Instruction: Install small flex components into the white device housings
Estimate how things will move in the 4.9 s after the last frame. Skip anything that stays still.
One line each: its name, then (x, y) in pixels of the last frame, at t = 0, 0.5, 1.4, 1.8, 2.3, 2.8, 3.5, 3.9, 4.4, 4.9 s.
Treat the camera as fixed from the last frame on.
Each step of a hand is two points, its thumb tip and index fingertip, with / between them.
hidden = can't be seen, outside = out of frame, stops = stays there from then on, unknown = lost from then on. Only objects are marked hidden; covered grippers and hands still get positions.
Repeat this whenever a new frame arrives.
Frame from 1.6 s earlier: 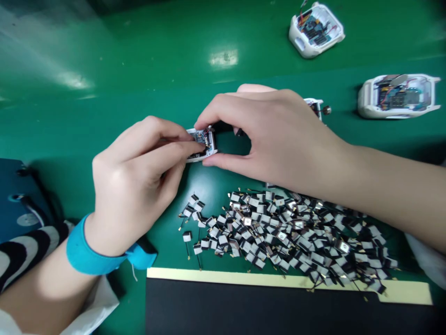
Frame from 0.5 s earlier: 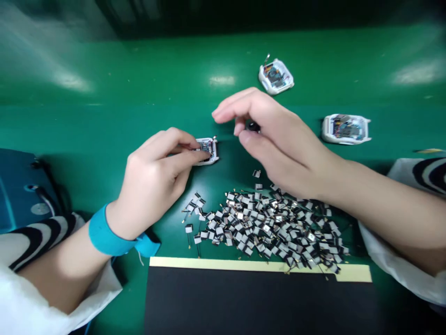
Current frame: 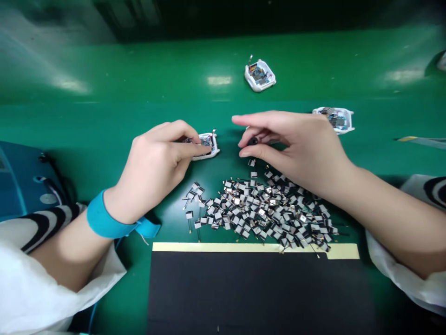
black pen-shaped tool: (252, 141) (244, 136) (243, 139) (242, 139) (223, 149) (223, 148) (225, 148) (224, 147) (224, 148) (230, 120)
right hand: (239, 152)/(232, 133) (235, 145)/(237, 140) (236, 146)/(236, 145) (236, 146)/(238, 145) (225, 143)/(217, 146) (227, 145)/(215, 146) (226, 147)/(215, 146) (228, 146)/(216, 146) (229, 145)/(219, 147) (223, 129)/(232, 124)

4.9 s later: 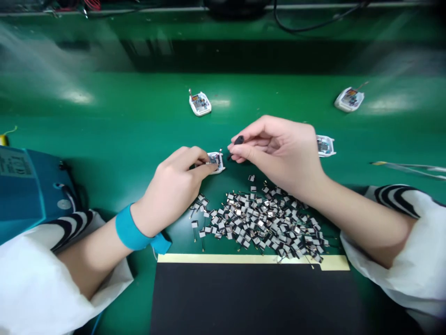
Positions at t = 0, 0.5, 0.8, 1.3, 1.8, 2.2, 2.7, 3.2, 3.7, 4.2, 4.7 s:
black pen-shaped tool: (236, 144) (226, 154) (222, 158) (226, 157) (242, 146) (243, 145) (241, 147) (233, 150) stops
right hand: (230, 151)/(237, 147) (221, 159)/(226, 161) (222, 159)/(224, 167) (219, 161)/(233, 166) (236, 149)/(250, 150) (233, 153)/(256, 153) (232, 152)/(251, 153) (224, 154)/(237, 151) stops

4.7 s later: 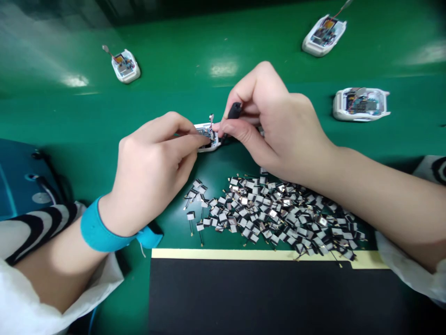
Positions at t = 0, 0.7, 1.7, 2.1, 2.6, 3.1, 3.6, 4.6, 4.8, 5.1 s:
black pen-shaped tool: (233, 115) (233, 114) (231, 116) (231, 116) (231, 115) (232, 115) (232, 115) (220, 123) (217, 125) (216, 125)
right hand: (218, 126)/(234, 119) (219, 125)/(229, 117) (219, 127)/(229, 119) (220, 127)/(228, 119) (221, 128)/(233, 119) (222, 127)/(234, 120) (222, 128)/(234, 120) (210, 127)/(223, 130) (207, 130)/(221, 135) (200, 130)/(225, 133)

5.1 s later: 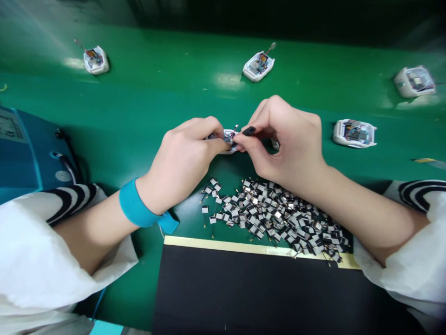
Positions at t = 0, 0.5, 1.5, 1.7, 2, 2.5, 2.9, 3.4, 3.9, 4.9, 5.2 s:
white device housing with circuit board: (229, 140) (229, 140) (215, 143) (215, 143) (215, 143) (226, 137) (257, 125) (252, 135) stops
white device housing with flex tail: (96, 61) (96, 61) (96, 61) (99, 56) (104, 46) (316, 118) (350, 154) stops
white device housing with flex tail: (258, 66) (258, 66) (258, 66) (258, 66) (258, 66) (258, 66) (258, 66) (280, 50) (355, 128) (345, 124) (343, 123)
white device housing with flex tail: (415, 82) (415, 82) (415, 82) (415, 82) (415, 82) (415, 82) (415, 82) (415, 82) (415, 82) (415, 82) (367, 48)
left hand: (225, 141)/(229, 149) (226, 139)/(229, 149) (136, 173)/(144, 179) (128, 174)/(142, 176) (138, 173)/(151, 165) (219, 145)/(226, 129) (250, 137)/(260, 117) (210, 190)/(229, 190) (176, 172)/(192, 151) (203, 165)/(214, 160) (230, 150)/(253, 141)
right hand: (234, 134)/(253, 140) (229, 136)/(252, 137) (98, 30)/(69, 43) (37, 65)/(35, 59) (93, 49)/(101, 34) (320, 127)/(310, 114) (319, 101)/(295, 76) (263, 89)/(265, 71) (338, 129)/(334, 108) (295, 156)/(278, 137) (331, 66)/(351, 61)

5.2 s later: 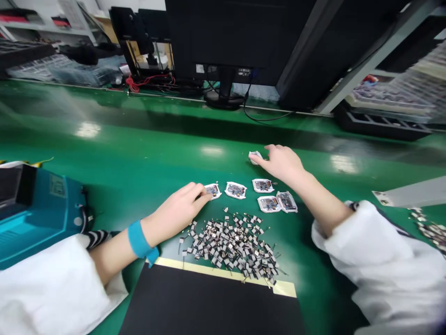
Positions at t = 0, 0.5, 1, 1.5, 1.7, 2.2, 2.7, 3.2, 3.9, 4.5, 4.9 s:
white device housing with circuit board: (211, 192) (199, 195) (198, 196) (197, 196) (197, 196) (200, 194) stops
white device housing with flex tail: (256, 157) (292, 190) (294, 193) stops
left hand: (198, 202)/(213, 196) (188, 203)/(202, 200) (188, 203)/(201, 199) (183, 207)/(191, 201) (186, 198)/(191, 193) (197, 198)/(200, 196) (199, 200)/(203, 198) stops
right hand: (248, 160)/(260, 156) (293, 195)/(291, 185) (242, 228)/(220, 211) (242, 226)/(223, 213) (226, 201)/(212, 192) (203, 203)/(201, 184) (202, 203)/(202, 187) (203, 202)/(204, 187) (203, 202)/(203, 187) (213, 201)/(211, 202) (221, 200)/(216, 198)

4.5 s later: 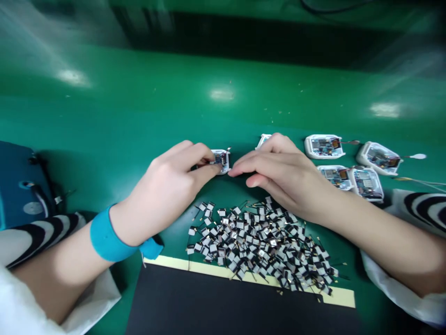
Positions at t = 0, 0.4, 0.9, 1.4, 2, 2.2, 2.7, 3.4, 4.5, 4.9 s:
black pen-shaped tool: (259, 165) (267, 171) (243, 159) (231, 160) (233, 151) (258, 141) (248, 146) (248, 144) (248, 145) (246, 153)
right hand: (244, 181)/(235, 176) (257, 176)/(247, 172) (237, 160)/(235, 164) (222, 159)/(232, 165) (219, 161)/(242, 161) (247, 146)/(269, 149) (238, 147)/(255, 149) (241, 143)/(257, 151) (242, 146)/(260, 151) (234, 160)/(251, 162)

